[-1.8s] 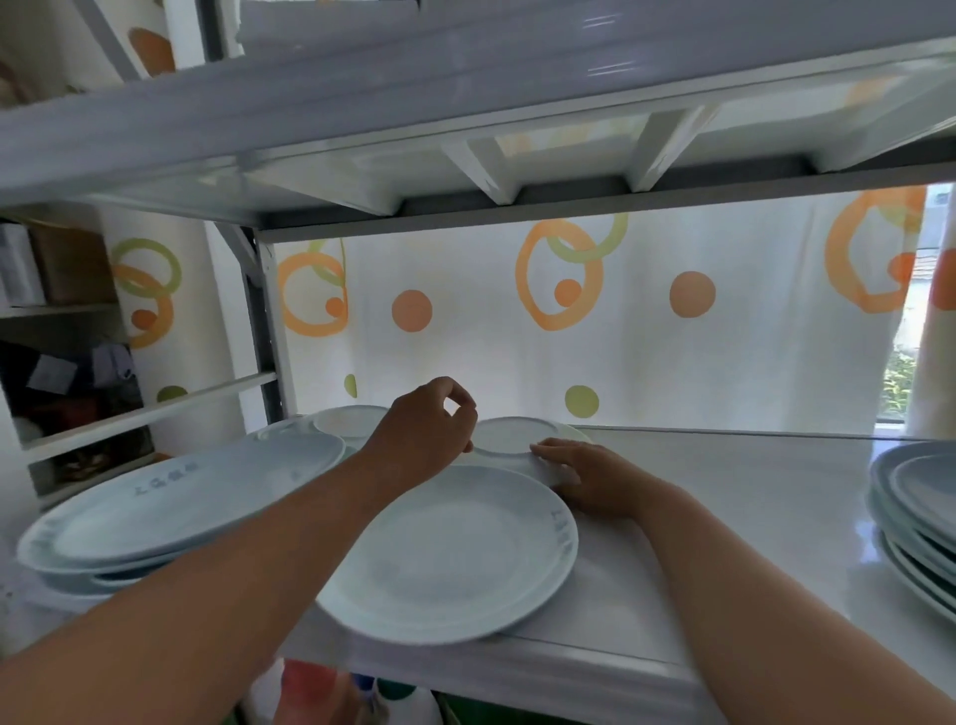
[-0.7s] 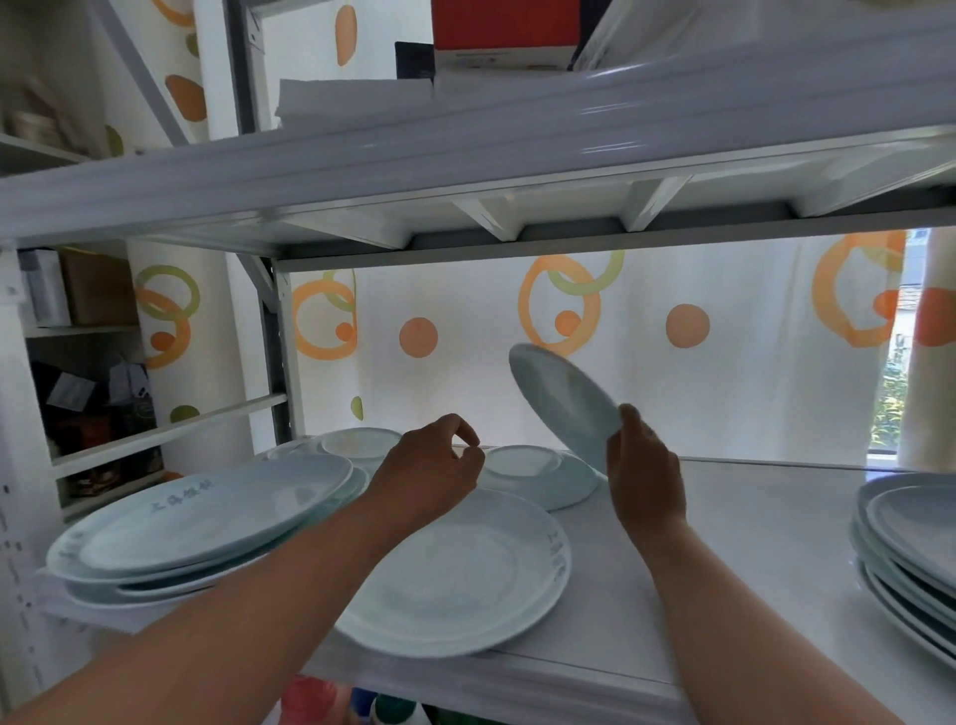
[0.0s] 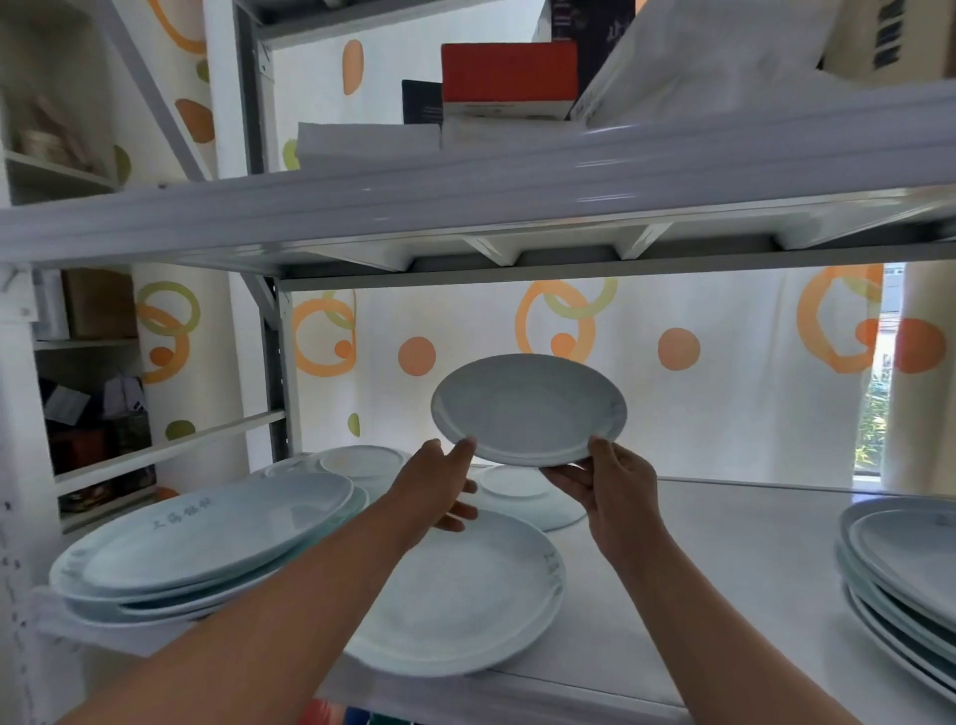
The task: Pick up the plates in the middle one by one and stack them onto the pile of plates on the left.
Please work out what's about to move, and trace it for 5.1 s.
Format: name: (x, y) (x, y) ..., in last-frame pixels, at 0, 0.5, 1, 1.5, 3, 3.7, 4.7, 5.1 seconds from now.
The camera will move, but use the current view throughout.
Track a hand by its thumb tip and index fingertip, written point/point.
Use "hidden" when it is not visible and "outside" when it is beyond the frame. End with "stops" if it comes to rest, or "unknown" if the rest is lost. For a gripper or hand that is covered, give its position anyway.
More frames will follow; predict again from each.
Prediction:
pale blue oval plate: (529, 408) (440, 427) (290, 481) (194, 517) (205, 521) stops
small pale blue oval plate: (523, 493) (523, 493) (523, 493) (523, 493) (523, 493) (520, 489) (563, 479) (582, 430)
left hand: (471, 432)/(452, 441) (368, 450)/(381, 440) (174, 491)/(201, 495) (74, 539)/(102, 532) (441, 480)/(449, 473) (486, 484)/(484, 473) (488, 478)/(486, 467) (498, 478)/(494, 470)
right hand: (588, 436)/(568, 432) (507, 444)/(484, 449) (389, 460)/(383, 472) (367, 474)/(349, 498) (574, 463)/(561, 449) (524, 524)/(518, 483) (599, 519)/(583, 498) (633, 442)/(627, 461)

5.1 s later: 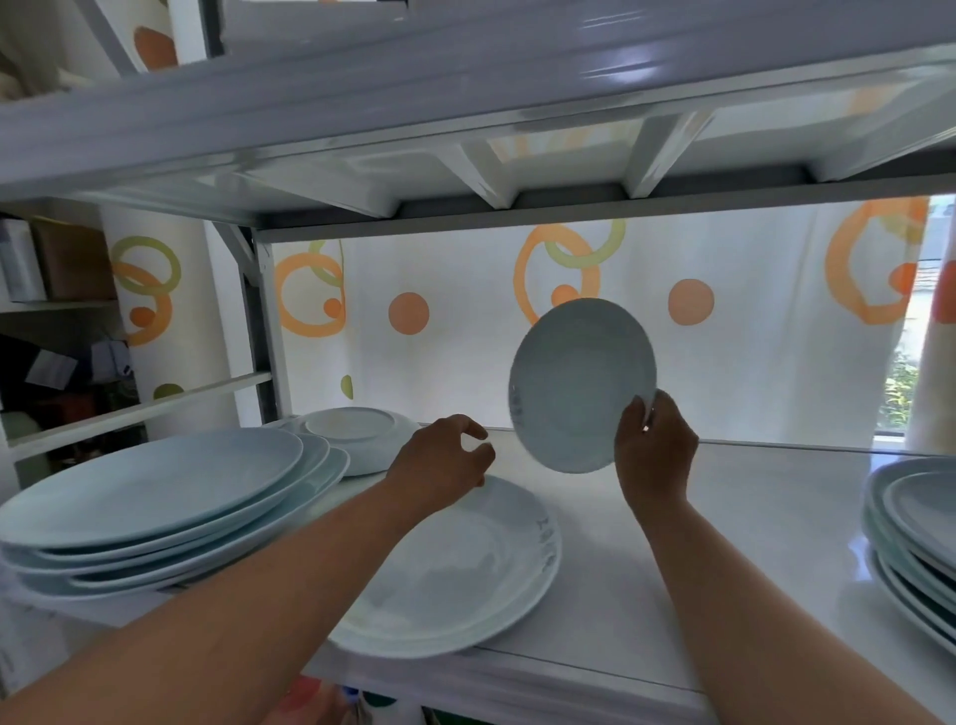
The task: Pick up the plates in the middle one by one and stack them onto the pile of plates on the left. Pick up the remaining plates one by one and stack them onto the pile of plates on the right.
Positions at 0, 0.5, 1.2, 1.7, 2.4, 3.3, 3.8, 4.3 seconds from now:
small pale blue oval plate: (583, 386) (574, 393) outside outside outside outside stops
left hand: (489, 440)/(486, 431) (516, 401)/(519, 428) (660, 446)/(716, 471) (667, 462)/(716, 480) (684, 481)/(731, 497) (696, 489)/(738, 499) (578, 432)/(618, 433) (364, 465)/(393, 470)
right hand: (639, 400)/(632, 420) (661, 408)/(637, 408) outside outside outside outside (739, 441)/(746, 454) (546, 539)/(563, 568)

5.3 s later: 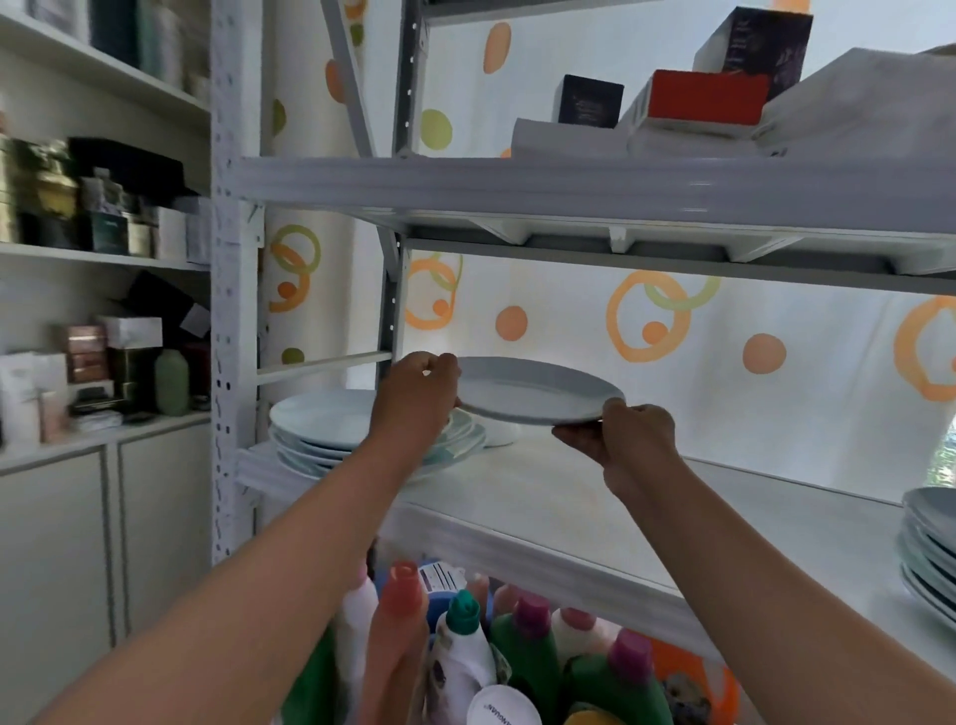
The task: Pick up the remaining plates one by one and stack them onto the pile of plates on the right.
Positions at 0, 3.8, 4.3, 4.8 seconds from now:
large pale blue oval plate: (526, 390) (384, 414) stops
pale blue oval plate with lettering: (497, 432) (511, 383) (595, 370) (495, 361)
left hand: (442, 356)/(460, 371) (549, 416)/(551, 418) (531, 390)/(524, 404) (441, 384)/(451, 370)
right hand: (603, 406)/(598, 409) (553, 413)/(549, 408) (618, 413)/(624, 396) (542, 369)/(525, 385)

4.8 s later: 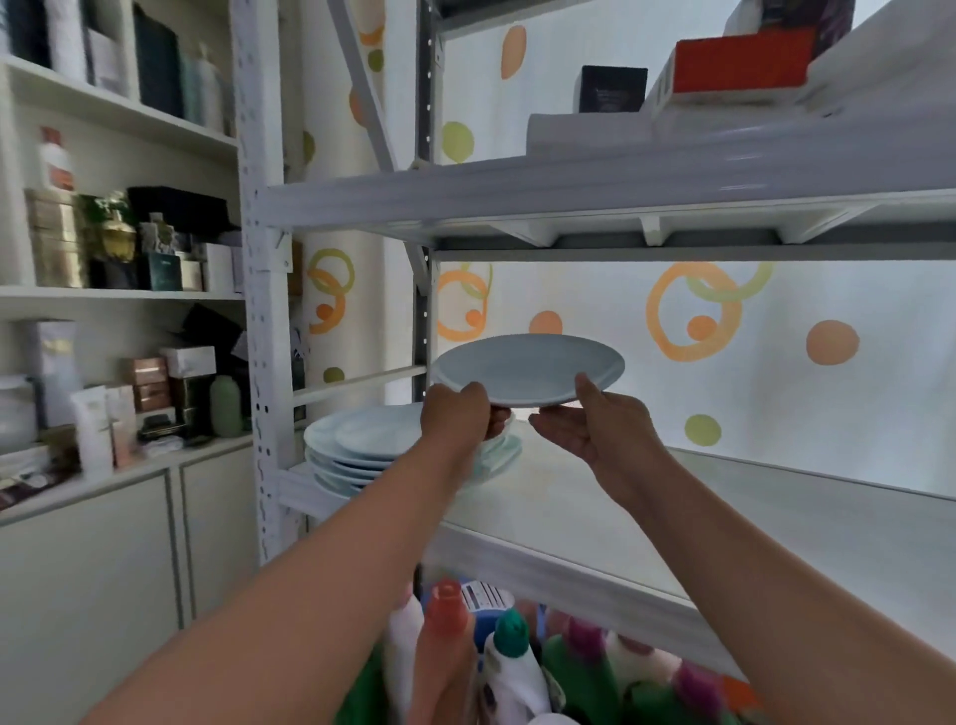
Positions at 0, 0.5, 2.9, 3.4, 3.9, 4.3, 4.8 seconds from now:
pale blue oval plate with lettering: (526, 369) (400, 402) (393, 414) stops
small pale blue oval plate with lettering: hidden hidden hidden hidden (579, 410) (693, 404) (902, 406)
left hand: (470, 397)/(480, 381) (331, 417)/(343, 408) (570, 405)/(584, 406) (581, 419)/(593, 425) (585, 420)/(596, 429) (603, 425)/(615, 428) (737, 393)/(761, 390)
right hand: (575, 375)/(558, 394) (517, 378)/(510, 390) unknown

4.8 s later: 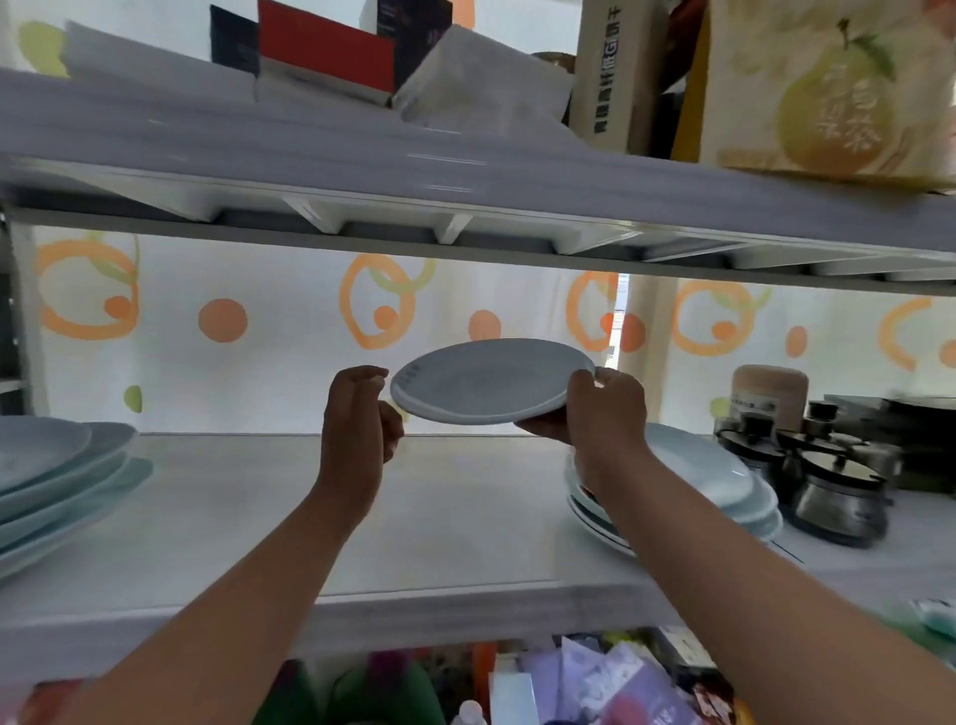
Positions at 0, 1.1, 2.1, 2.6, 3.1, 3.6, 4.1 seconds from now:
small pale blue oval plate with lettering: (493, 380) (688, 463) (684, 458) (665, 455) (669, 461) (662, 463) (664, 469)
stack of small pale blue plates: (680, 513) (680, 513) (655, 532) (652, 537) (663, 537) stops
left hand: (375, 382)/(393, 377) (562, 435)/(566, 431) (561, 411)/(577, 413) (569, 407)/(585, 414) (570, 411)/(587, 421) (568, 410)/(586, 413) (577, 414)/(592, 427)
right hand: (577, 379)/(564, 371) (770, 430)/(775, 477) (709, 523)/(714, 461) (684, 531)/(694, 471) (710, 558)/(726, 500) (680, 562)/(704, 505) (695, 592)/(712, 536)

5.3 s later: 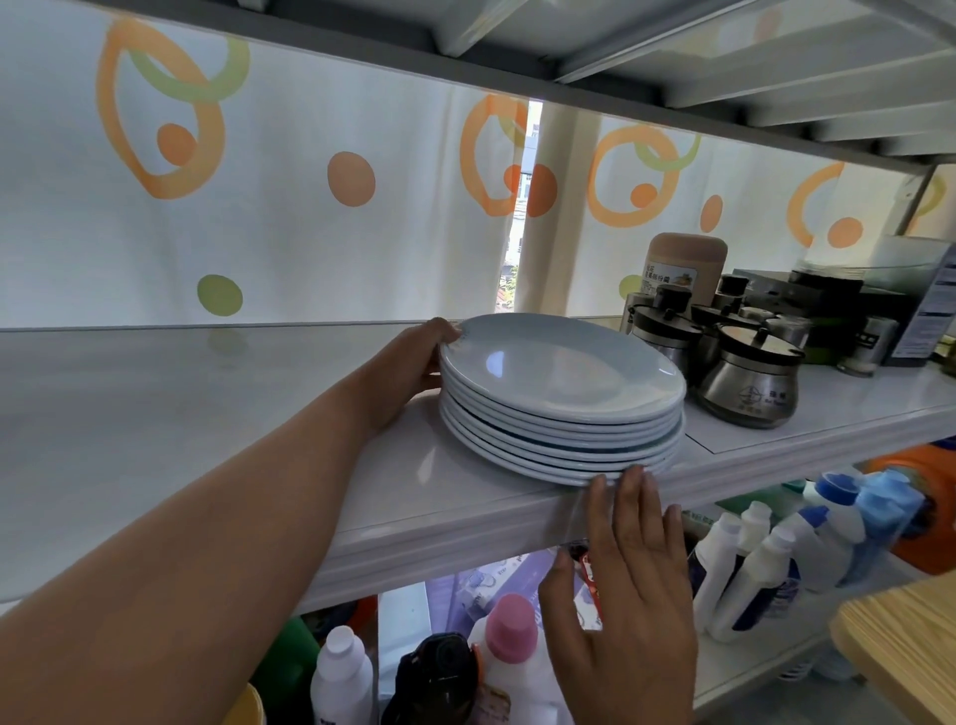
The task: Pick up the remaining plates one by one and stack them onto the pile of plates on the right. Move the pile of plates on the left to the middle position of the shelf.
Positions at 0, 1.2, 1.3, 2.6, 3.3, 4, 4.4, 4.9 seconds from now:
left hand: (461, 336)/(486, 347) (416, 297)/(441, 312) (366, 268)/(389, 277) unknown
right hand: (570, 539)/(605, 474) (570, 418)/(576, 385) (513, 398)/(511, 359) outside outside outside outside outside

